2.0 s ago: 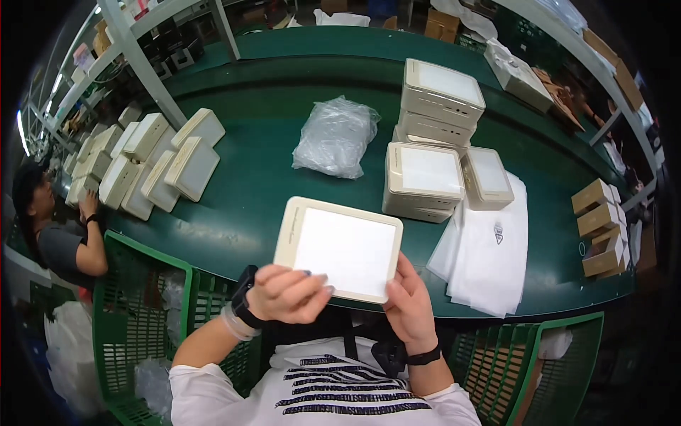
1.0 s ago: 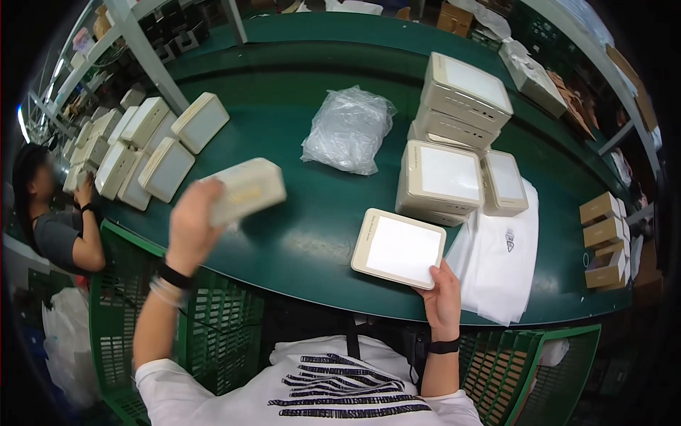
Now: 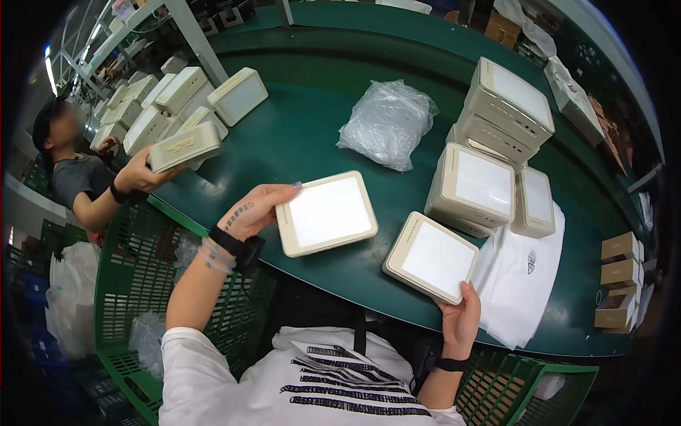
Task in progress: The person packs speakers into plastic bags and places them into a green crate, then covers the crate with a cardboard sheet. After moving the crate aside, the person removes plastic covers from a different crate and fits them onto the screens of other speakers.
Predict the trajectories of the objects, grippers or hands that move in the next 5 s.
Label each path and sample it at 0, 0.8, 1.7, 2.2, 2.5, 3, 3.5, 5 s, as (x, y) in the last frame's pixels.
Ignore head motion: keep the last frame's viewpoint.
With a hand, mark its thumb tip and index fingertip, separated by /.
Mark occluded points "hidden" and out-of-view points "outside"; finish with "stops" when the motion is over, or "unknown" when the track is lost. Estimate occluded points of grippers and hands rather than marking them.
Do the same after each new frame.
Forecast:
cream speaker with white screen: (432, 258) (422, 254) (417, 251) (418, 244) stops
cream speaker with white screen: (326, 213) (334, 186) stops
cream speaker with white screen: (185, 147) (185, 147) (284, 267) (326, 254) stops
clear plastic bag: hidden hidden hidden (384, 119) (397, 123) (366, 62) (460, 290) (188, 255)
clear plastic screen cover: hidden hidden hidden hidden hidden (362, 68) (470, 303) (359, 286)
clear plastic screen cover: hidden hidden hidden hidden hidden (363, 67) (465, 301) (355, 295)
left hand: (298, 181)/(307, 194) (294, 140)/(277, 125) (284, 247)/(310, 234) (330, 186)/(315, 166) (402, 157)/(375, 110) (350, 77)/(359, 80) (392, 294)/(450, 307) (190, 263)/(160, 216)
right hand: (467, 283)/(456, 267) (455, 275)/(448, 260) (430, 297)/(427, 284) (417, 308)/(414, 296) (399, 321)/(397, 311) (426, 324)/(433, 304) (524, 340)/(483, 227) (387, 329)/(402, 215)

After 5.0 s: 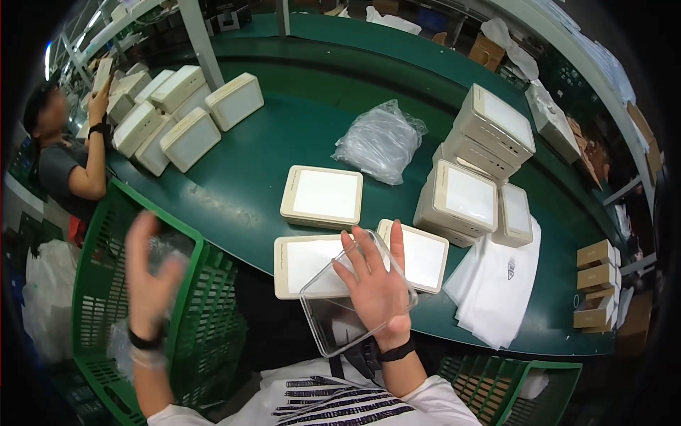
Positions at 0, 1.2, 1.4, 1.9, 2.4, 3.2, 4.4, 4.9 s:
clear plastic screen cover: (359, 288) (398, 247) (399, 249) (405, 249) stops
clear plastic screen cover: (354, 297) (358, 335) (357, 333) (363, 313) (374, 309) (338, 236) (306, 268) (311, 265)
left hand: (176, 271)/(145, 219) (330, 368)/(355, 300) (328, 364)/(353, 292) (339, 350)/(358, 273) (353, 345)/(360, 278) (343, 301)/(282, 235) (282, 308)/(267, 239) (280, 311)/(275, 239)
right hand: (393, 325)/(393, 221) (394, 284)/(388, 216) (395, 287)/(389, 216) (421, 292)/(427, 227) (421, 287)/(434, 227) (351, 337)/(375, 267) (343, 301)/(309, 237) (357, 305)/(340, 232)

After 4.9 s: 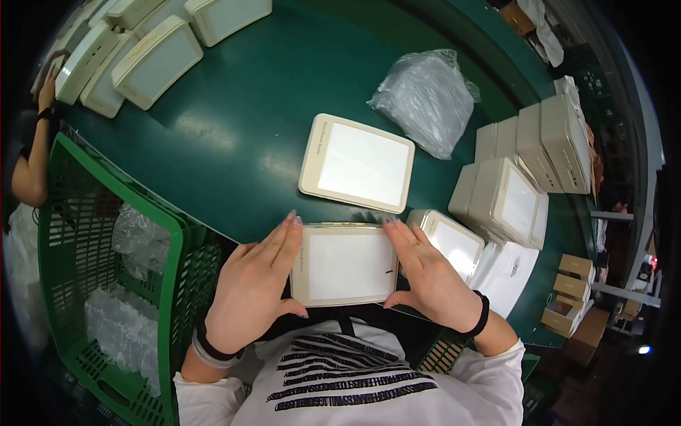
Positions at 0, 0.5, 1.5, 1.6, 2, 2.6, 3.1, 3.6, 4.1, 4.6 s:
cream speaker with white screen: (449, 243) (449, 243) (449, 243) (449, 243) (449, 243) (450, 261) (615, 134) (601, 138) stops
cream speaker with white screen: (345, 264) (342, 262) (285, 366) (302, 372) (536, 219) (542, 200) stops
clear plastic screen cover: (451, 242) (451, 242) (451, 242) (451, 242) (451, 242) (444, 256) (617, 132) (609, 138) stops
clear plastic screen cover: (345, 263) (344, 262) (289, 370) (307, 377) (539, 219) (549, 200) stops
left hand: (300, 316)/(296, 224) (315, 306)/(300, 220) (284, 424)/(211, 338) outside/(226, 336) (499, 246)/(538, 154) (423, 272)/(410, 231) (613, 125)/(594, 77) (454, 272)/(463, 251) (400, 290)/(409, 278) (301, 185)/(292, 157)
right hand: (390, 309)/(390, 226) (410, 295)/(443, 215) (358, 406)/(349, 349) (376, 400)/(386, 334) (548, 248)/(557, 218) (456, 293)/(473, 266) (611, 167)/(612, 154) unknown

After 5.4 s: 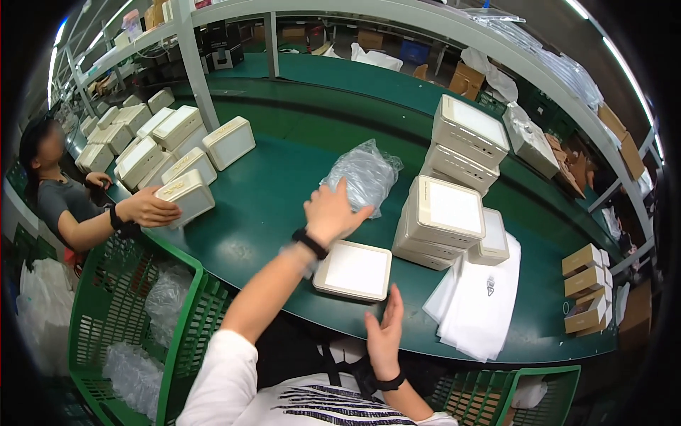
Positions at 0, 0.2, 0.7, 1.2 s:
plastic bag of clear covers: (364, 176) (369, 177) (308, 146) (350, 304)
left hand: (367, 214)/(337, 179) (378, 208)/(353, 172) (291, 145)/(302, 153) (280, 307)/(320, 303)
right hand: (368, 315)/(391, 287) (366, 331)/(386, 303) (376, 334)/(391, 310) (389, 319)/(358, 247)

